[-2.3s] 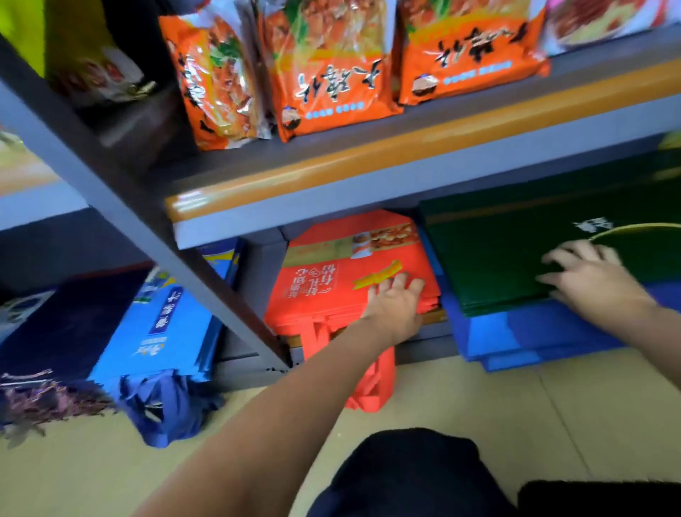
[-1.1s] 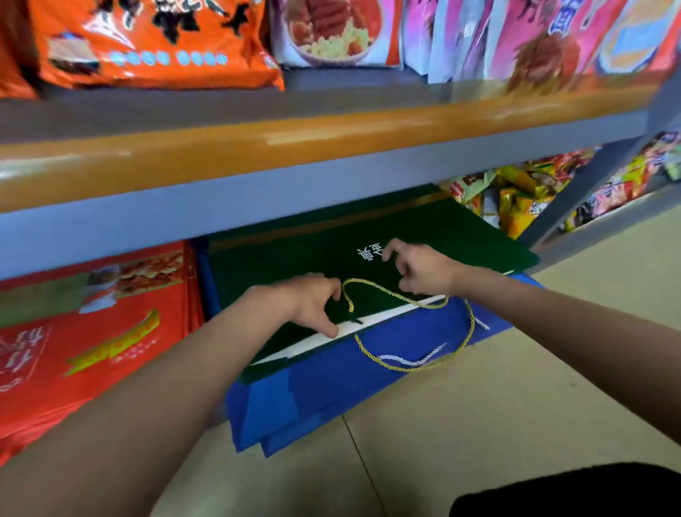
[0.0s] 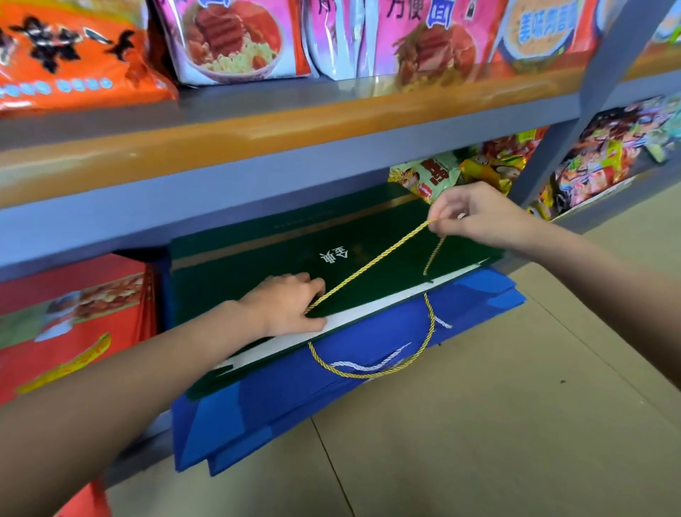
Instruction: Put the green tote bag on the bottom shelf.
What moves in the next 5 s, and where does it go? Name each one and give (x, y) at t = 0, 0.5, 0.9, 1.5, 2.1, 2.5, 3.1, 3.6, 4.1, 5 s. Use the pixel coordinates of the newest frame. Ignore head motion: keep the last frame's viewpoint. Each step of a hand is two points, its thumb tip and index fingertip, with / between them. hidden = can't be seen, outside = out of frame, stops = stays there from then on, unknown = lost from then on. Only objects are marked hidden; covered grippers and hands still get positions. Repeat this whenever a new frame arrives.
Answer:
stack of dark green tote bags: (325, 267) (326, 271) (322, 262) (322, 261) (324, 252) (326, 261) (316, 265) (328, 263) stops
left hand: (328, 317)/(323, 290) (325, 337)/(325, 302) (324, 286)/(321, 272) (284, 216)/(288, 204) (253, 221)/(292, 203) (295, 275)/(310, 275) (308, 337)/(314, 300) (273, 237)/(285, 221) (277, 265)/(307, 259) (304, 344)/(301, 282)
right hand: (425, 228)/(425, 227) (415, 332)/(408, 314) (388, 296)/(385, 294) (377, 232)/(377, 236) (426, 223)/(428, 204) (428, 248)/(411, 227) (406, 204)/(404, 202) (376, 261)/(354, 246) (405, 234)/(406, 215) (423, 285)/(421, 270)

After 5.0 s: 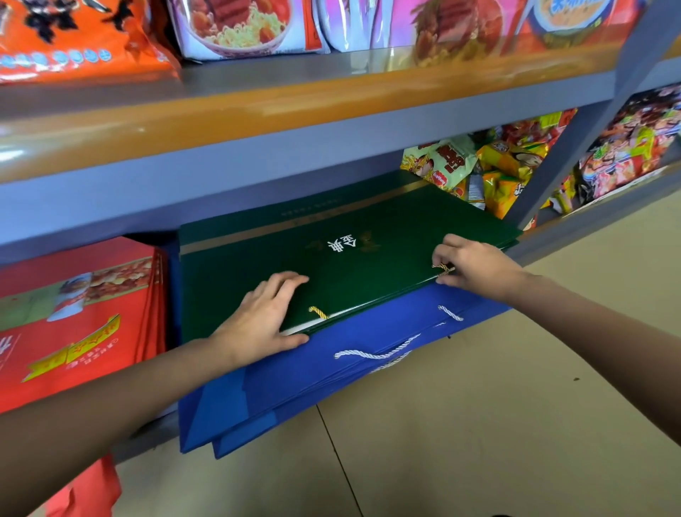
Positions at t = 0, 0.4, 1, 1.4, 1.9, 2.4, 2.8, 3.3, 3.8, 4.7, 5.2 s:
stack of dark green tote bags: (335, 250) (333, 244) (329, 247) (336, 243) (336, 252) (335, 254) (335, 244) (336, 225) (333, 232) (325, 216) (318, 246)
stack of blue tote bags: (346, 354) (346, 354) (346, 354) (346, 354) (346, 354) (346, 354) (345, 332) (350, 318) (346, 321) (347, 299) (356, 335)
left hand: (310, 332)/(309, 270) (307, 278)/(304, 258) (304, 313)/(297, 292) (282, 256)/(296, 244) (301, 322)/(333, 287) (315, 320)/(330, 279) (308, 300)/(321, 273) (309, 257)/(317, 228) (272, 299)/(303, 261) (330, 364)/(349, 350) (336, 389)/(353, 383)
right hand: (434, 276)/(433, 261) (404, 251)/(412, 251) (376, 284)/(381, 288) (433, 232)/(415, 205) (438, 270)/(429, 243) (435, 360)/(427, 324) (370, 366)/(373, 358) (429, 221)/(433, 220) (440, 274)/(436, 253) (436, 193)/(408, 187) (438, 275)/(406, 261)

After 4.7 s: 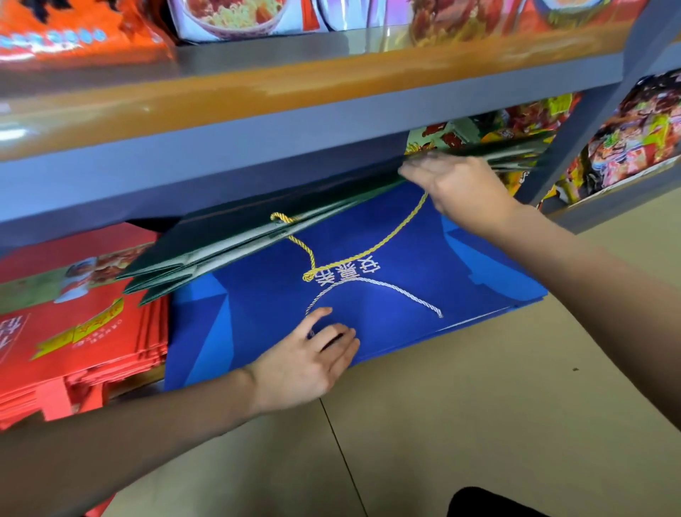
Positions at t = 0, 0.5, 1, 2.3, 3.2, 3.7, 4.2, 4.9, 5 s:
stack of dark green tote bags: (325, 203) (318, 232) (297, 209) (324, 238) (326, 242) (328, 259) (294, 229) (321, 291) (311, 282)
stack of blue tote bags: (346, 286) (353, 320) (350, 310) (352, 347) (352, 347) (367, 377) (370, 335) (366, 400) (348, 390)
left hand: (328, 349)/(347, 335) (332, 371)/(350, 367) (332, 412)/(349, 390) (308, 351)/(327, 266) (264, 306)/(306, 264) (339, 332)/(365, 292) (349, 228)/(376, 194) (346, 371)/(377, 337) (333, 356)/(349, 316)
right hand: (436, 180)/(408, 173) (438, 262)/(405, 248) (413, 191)/(371, 181) (422, 247)/(476, 240) (455, 245)/(517, 212) (532, 333)/(552, 296) (583, 353)/(574, 327) (526, 281)/(529, 266) (509, 271)/(517, 253)

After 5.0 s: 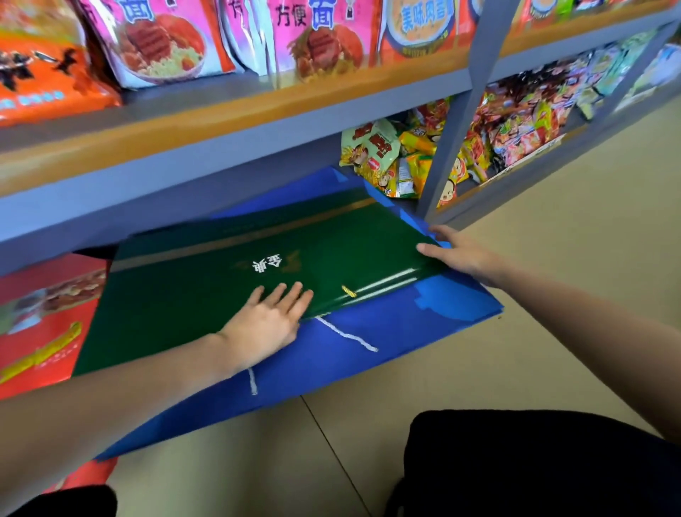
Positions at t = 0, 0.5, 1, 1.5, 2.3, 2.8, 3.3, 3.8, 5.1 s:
stack of dark green tote bags: (261, 272) (243, 262) (220, 231) (234, 190) (242, 194) (284, 228) (283, 255) (255, 236) (257, 237)
stack of blue tote bags: (303, 354) (286, 336) (280, 289) (296, 274) (300, 280) (278, 317) (294, 324) (298, 302) (296, 305)
left hand: (287, 328)/(298, 295) (263, 295)/(277, 262) (249, 219)/(256, 203) (258, 185)/(262, 177) (272, 168)/(273, 160) (326, 210)/(328, 203) (316, 294)/(318, 254) (253, 302)/(267, 258) (236, 302)/(247, 270)
right hand: (414, 240)/(424, 226) (361, 321)/(346, 267) (396, 275)/(369, 269) (434, 262)/(398, 257) (460, 257)/(431, 253) (430, 246)/(442, 250) (385, 255)/(367, 228) (346, 249)/(327, 219) (335, 304)/(330, 282)

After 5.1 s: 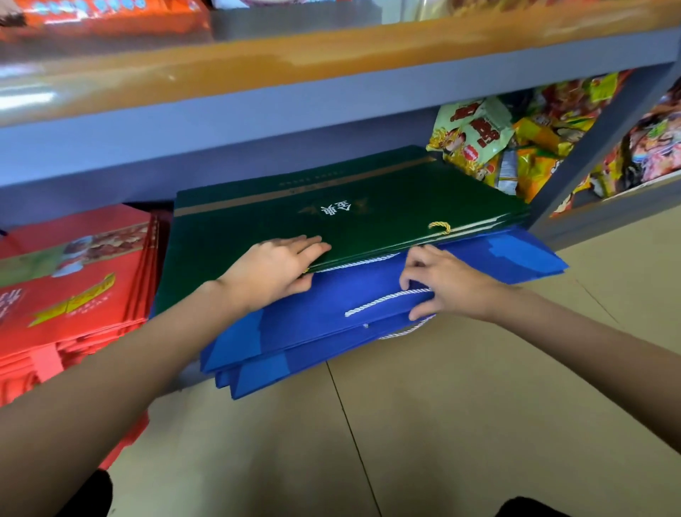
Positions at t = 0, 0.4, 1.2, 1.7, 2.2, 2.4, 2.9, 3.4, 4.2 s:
stack of dark green tote bags: (330, 219) (331, 217) (330, 225) (332, 226) (325, 203) (325, 198) (329, 225) stops
stack of blue tote bags: (356, 304) (360, 310) (371, 311) (367, 314) (366, 281) (364, 277) (367, 310) (372, 304) (382, 300)
left hand: (295, 288)/(312, 254) (318, 281)/(330, 240) (324, 302)/(319, 248) (328, 315)/(331, 248) (319, 246)/(332, 205) (317, 235)/(331, 195) (331, 297)/(340, 248) (300, 323)/(324, 269) (338, 350)/(344, 268)
right hand: (406, 315)/(404, 287) (407, 286)/(388, 209) (439, 266)/(415, 201) (428, 283)/(421, 235) (431, 265)/(434, 264) (424, 256)/(414, 237) (434, 321)/(410, 234) (411, 290)/(375, 209) (442, 305)/(416, 231)

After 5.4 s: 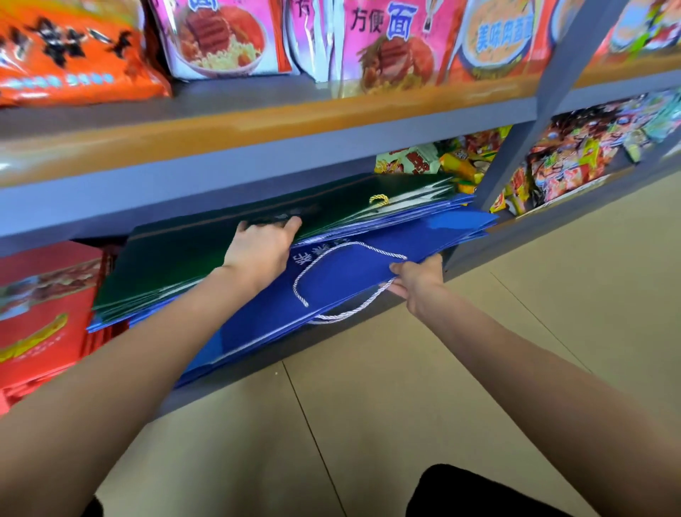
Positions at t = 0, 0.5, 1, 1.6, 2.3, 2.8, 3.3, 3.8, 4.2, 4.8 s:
stack of dark green tote bags: (277, 224) (278, 230) (278, 235) (282, 256) (285, 250) (290, 244) (288, 240) (287, 235) (293, 250) (294, 250)
stack of blue tote bags: (325, 277) (329, 288) (316, 284) (315, 311) (308, 312) (308, 312) (316, 293) (309, 295) (323, 304) (334, 301)
right hand: (392, 265)/(414, 255) (434, 298)/(443, 272) (365, 269)/(374, 263) (379, 277)/(404, 249) (344, 301)/(316, 249) (325, 305)/(295, 255) (322, 265)/(301, 223) (328, 273)/(307, 238) (365, 284)/(349, 241) (382, 270)/(371, 252)

